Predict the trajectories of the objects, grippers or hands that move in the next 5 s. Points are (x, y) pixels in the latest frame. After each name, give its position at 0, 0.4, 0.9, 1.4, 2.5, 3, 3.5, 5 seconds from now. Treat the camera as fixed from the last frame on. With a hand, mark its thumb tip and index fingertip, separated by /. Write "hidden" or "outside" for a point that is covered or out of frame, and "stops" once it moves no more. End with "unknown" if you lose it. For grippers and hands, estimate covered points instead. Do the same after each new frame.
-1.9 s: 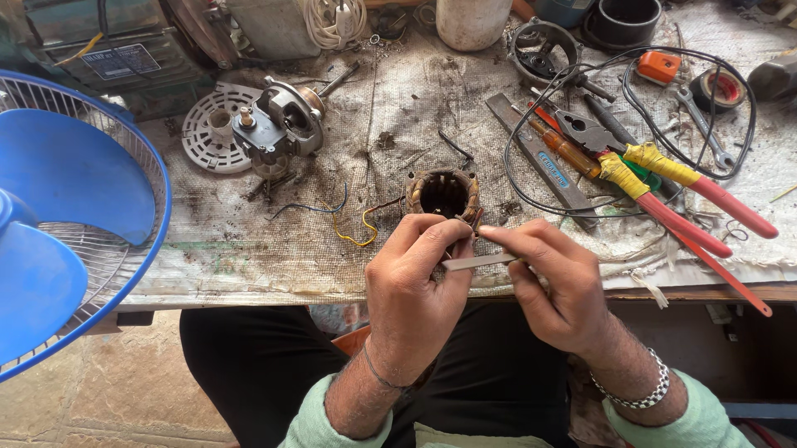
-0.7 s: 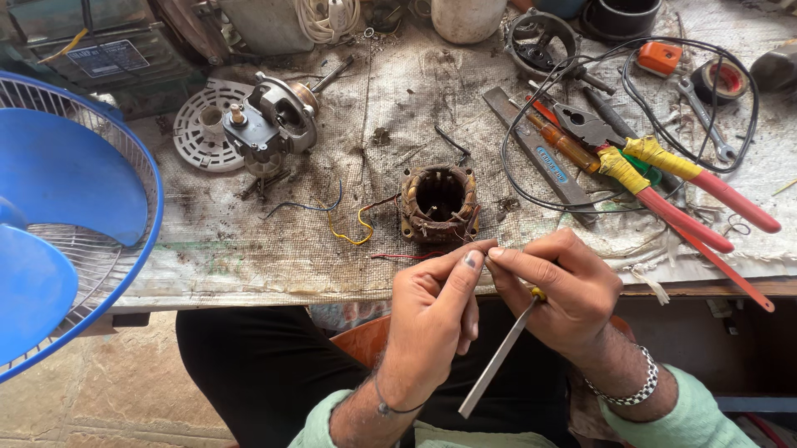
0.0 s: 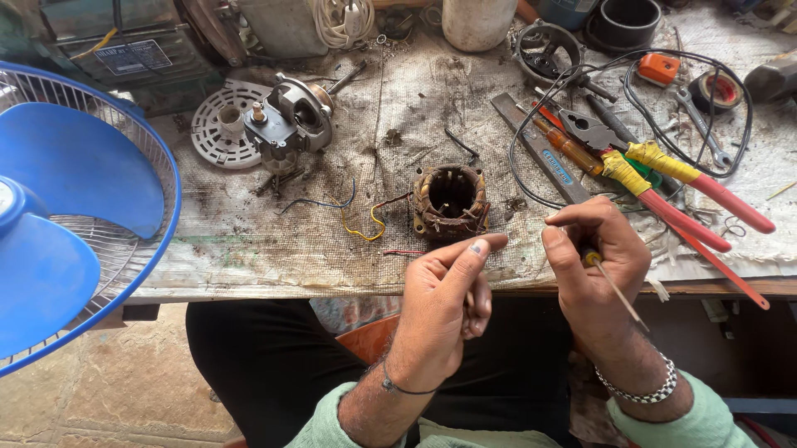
flat metal file with yellow and black handle: (615, 290) (630, 218) (513, 190) (488, 194) (504, 213) (521, 212) (497, 206) (503, 198)
left hand: (481, 248)/(505, 244) (481, 241)/(463, 209) (482, 220)/(481, 206) (486, 230)/(483, 216) (490, 244)/(488, 230) (490, 242)/(489, 228) (489, 232)/(487, 218) (482, 231)/(491, 219)
right hand: (550, 229)/(555, 226) (576, 221)/(599, 186) (519, 223)/(510, 196) (514, 225)/(494, 195) (510, 231)/(504, 205) (532, 233)/(519, 200) (514, 231)/(519, 211) (515, 220)/(524, 204)

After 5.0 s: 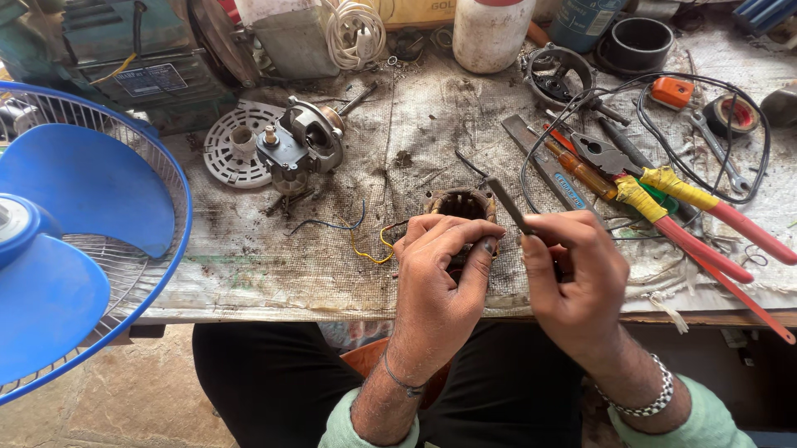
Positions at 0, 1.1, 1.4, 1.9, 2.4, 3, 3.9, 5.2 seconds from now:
flat metal file with yellow and black handle: (513, 213) (504, 230) (508, 214) (504, 220) (492, 229) (507, 217) (507, 218) (497, 221)
right hand: (524, 235)/(534, 219) (520, 240)/(522, 224) (525, 236)/(531, 220) (519, 241)/(527, 224) (513, 249)/(519, 232) (520, 238)/(529, 221) (520, 239)/(529, 221) (513, 244)/(520, 225)

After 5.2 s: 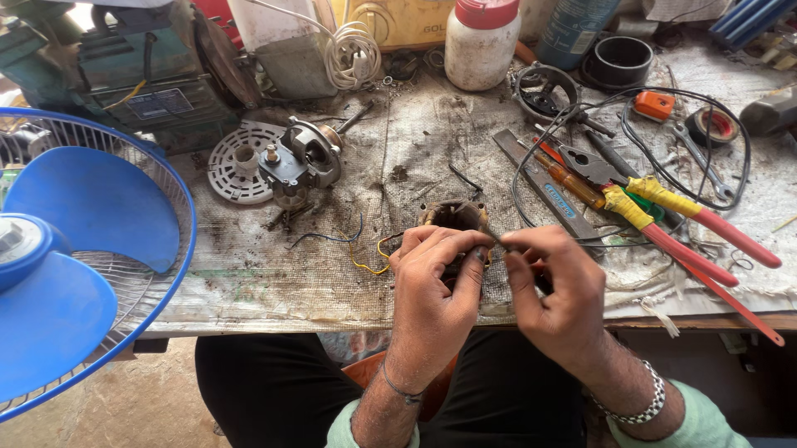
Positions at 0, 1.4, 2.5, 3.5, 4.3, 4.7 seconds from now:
left hand: (483, 256)/(489, 244) (487, 255)/(493, 243) (487, 256)/(493, 247) (481, 255)/(483, 237) (482, 250)/(459, 186) (483, 253)/(456, 179)

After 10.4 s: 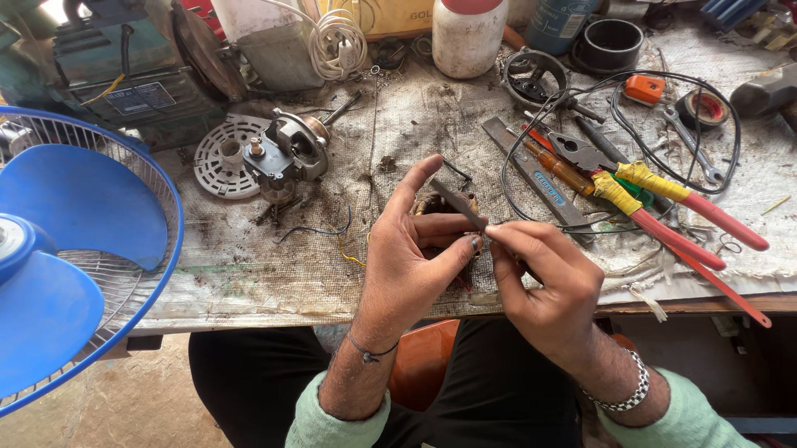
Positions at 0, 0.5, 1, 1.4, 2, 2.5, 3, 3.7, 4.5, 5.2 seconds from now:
flat metal file with yellow and black handle: (467, 210) (483, 203) (469, 209) (464, 205) (476, 209) (462, 214) (464, 204) (462, 205) (477, 205) (472, 210)

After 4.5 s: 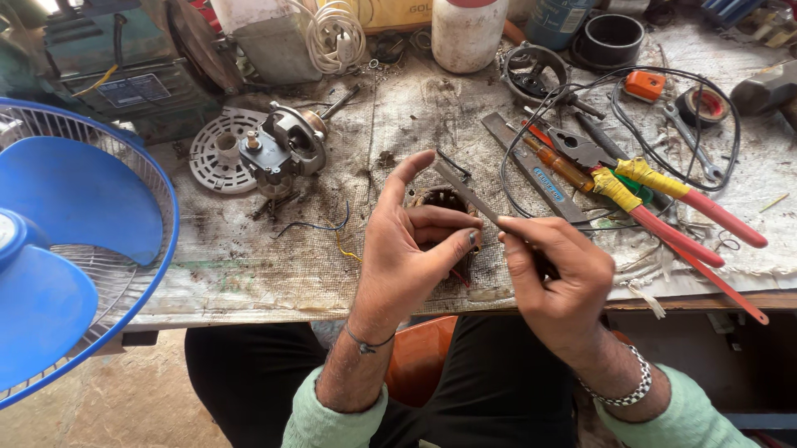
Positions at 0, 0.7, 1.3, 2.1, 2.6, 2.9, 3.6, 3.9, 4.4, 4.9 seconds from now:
flat metal file with yellow and black handle: (476, 202) (471, 207) (469, 211) (479, 198) (479, 204) (484, 217) (487, 228) (478, 220) (479, 219) (490, 216)
left hand: (467, 234)/(426, 156) (468, 237)/(426, 153) (465, 235)/(419, 149) (474, 259)/(432, 156) (467, 240)/(435, 158) (472, 233)/(433, 156) (469, 228)/(424, 154) (473, 242)/(440, 158) stops
right hand: (508, 234)/(507, 217) (506, 236)/(502, 221) (506, 239)/(500, 225) (510, 234)/(510, 219) (510, 236)/(513, 224) (513, 252)/(510, 242) (522, 260)/(519, 249) (514, 255)/(512, 240) (515, 252)/(514, 239) (521, 250)/(524, 237)

